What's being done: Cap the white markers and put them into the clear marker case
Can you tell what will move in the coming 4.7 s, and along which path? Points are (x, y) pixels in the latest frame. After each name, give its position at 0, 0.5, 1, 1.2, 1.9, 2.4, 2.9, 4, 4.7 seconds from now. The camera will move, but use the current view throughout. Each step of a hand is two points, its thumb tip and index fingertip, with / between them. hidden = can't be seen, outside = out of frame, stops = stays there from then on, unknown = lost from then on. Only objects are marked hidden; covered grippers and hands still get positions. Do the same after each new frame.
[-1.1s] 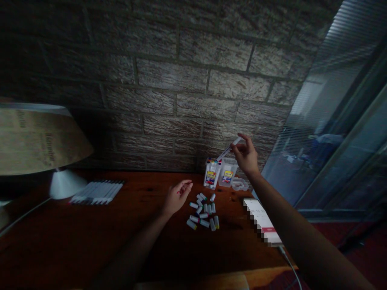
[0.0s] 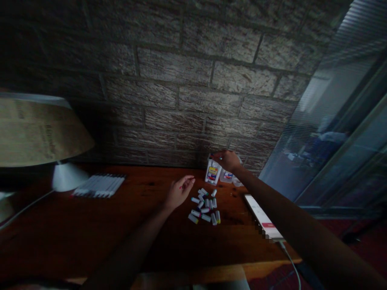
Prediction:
left hand: (194, 182)/(194, 179) (194, 183)/(195, 180) (194, 183)/(195, 181) (194, 183)/(195, 180) (195, 183)/(196, 182) (195, 184)/(196, 185) (195, 184)/(195, 188) (196, 185)/(195, 189) (175, 178)/(169, 174)
right hand: (214, 158)/(213, 158) (221, 157)/(220, 157) (222, 159)/(220, 159) (222, 160)/(219, 158) (219, 159)/(218, 159) (219, 160)/(218, 158) (220, 160)/(219, 158) (223, 160)/(222, 159) (208, 179)/(207, 185)

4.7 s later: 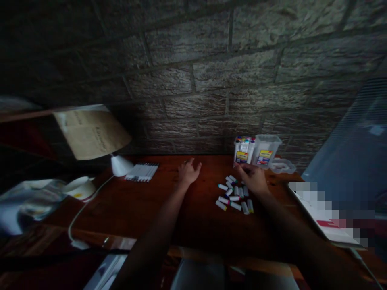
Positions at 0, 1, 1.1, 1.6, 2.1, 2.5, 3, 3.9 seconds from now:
uncapped white marker with green tips: hidden (152, 174) (152, 174) (202, 179) (220, 182) (224, 184) (225, 178) (216, 163)
left hand: (200, 164)/(195, 161) (175, 167)/(165, 165) (174, 167)/(167, 165) (206, 171)/(206, 163) (224, 174)/(221, 169) (227, 180)/(228, 177) (226, 177)/(228, 176) (217, 165)/(216, 161)
right hand: (236, 164)/(236, 171) (239, 164)/(237, 169) (239, 164)/(237, 170) (238, 163)/(236, 170) (229, 174)/(226, 170) (230, 172)/(229, 170) (232, 169)/(231, 169) (233, 165)/(232, 171)

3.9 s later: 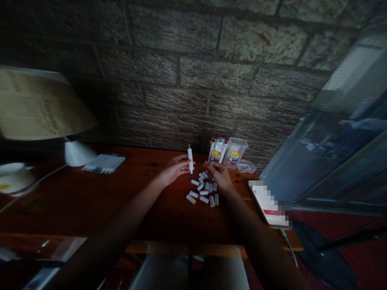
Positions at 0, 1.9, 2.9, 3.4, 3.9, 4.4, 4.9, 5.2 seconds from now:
uncapped white marker with green tips: (190, 159) hidden (194, 164) (190, 166) (191, 168) (192, 169) (195, 170) (196, 171)
left hand: (191, 161)/(191, 158) (196, 173)/(190, 178) (197, 168)/(193, 166) (193, 168)/(191, 166) (194, 169)/(191, 168) (195, 169)/(192, 169) (199, 173)/(195, 172) (200, 175)/(194, 174)

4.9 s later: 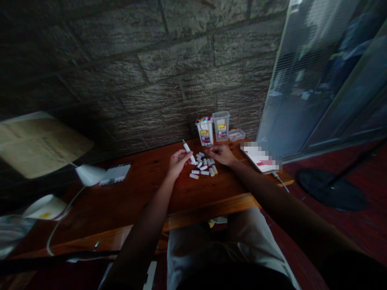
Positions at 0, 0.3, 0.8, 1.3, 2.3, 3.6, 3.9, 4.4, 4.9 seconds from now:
uncapped white marker with green tips: (189, 151) (189, 152) (186, 151) (186, 152) (192, 156) (180, 152) (181, 152) (188, 155) (196, 155)
left hand: (193, 153)/(190, 154) (194, 154)/(190, 155) (191, 152)/(189, 155) (190, 151)/(187, 153) (198, 161)/(196, 156) (183, 149)/(181, 150) (184, 151)/(182, 150) (193, 157)/(192, 155) (200, 158)/(201, 156)
right hand: (206, 152)/(208, 157) (206, 153)/(208, 158) (204, 162)/(203, 161) (204, 170)/(202, 167) (204, 153)/(205, 159) (204, 153)/(205, 159) (204, 153)/(205, 159) (205, 156)/(203, 157) (204, 161)/(204, 157)

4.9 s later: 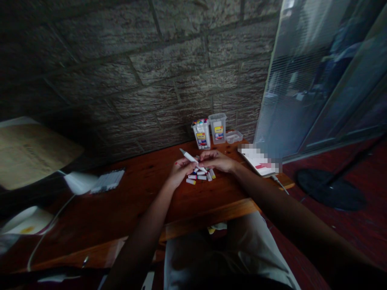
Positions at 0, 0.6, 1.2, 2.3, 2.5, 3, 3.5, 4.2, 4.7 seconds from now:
uncapped white marker with green tips: (192, 160) (199, 150) (199, 151) (204, 148) (206, 147) (206, 148) (210, 143) (207, 146) (207, 148)
left hand: (196, 163)/(197, 161) (199, 166)/(198, 168) (198, 165)/(198, 168) (195, 162)/(195, 161) (197, 164)/(198, 164) (199, 165)/(199, 167) (207, 177)/(208, 171) (193, 158)/(192, 153) (196, 160)/(195, 159)
right hand: (201, 166)/(201, 162) (203, 157)/(199, 154) (203, 159)/(199, 155) (205, 156)/(201, 151) (205, 156)/(201, 150) (205, 156)/(200, 150) (208, 148)/(209, 147) (206, 151)/(206, 149) (203, 150)/(205, 152)

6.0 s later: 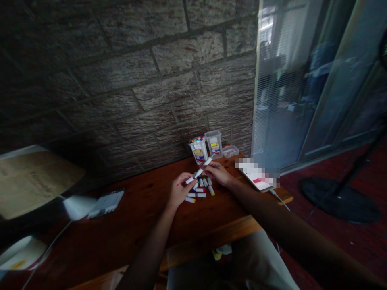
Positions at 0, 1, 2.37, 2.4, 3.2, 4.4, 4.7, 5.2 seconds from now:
white marker cap with pink end: hidden hidden hidden hidden hidden (191, 174) (185, 172) (171, 173)
left hand: (196, 181)/(193, 178) (194, 180)/(194, 176) (194, 182)/(195, 181) (194, 183)/(195, 182) (196, 185)/(197, 183) (190, 176)/(190, 172) (183, 173)/(184, 165) (171, 171)/(171, 164)
right hand: (203, 168)/(200, 168) (204, 165)/(205, 168) (204, 165)/(205, 169) (204, 165)/(205, 169) (204, 165)/(205, 169) (205, 165)/(205, 169) (203, 165)/(204, 168) (193, 157)/(197, 163)

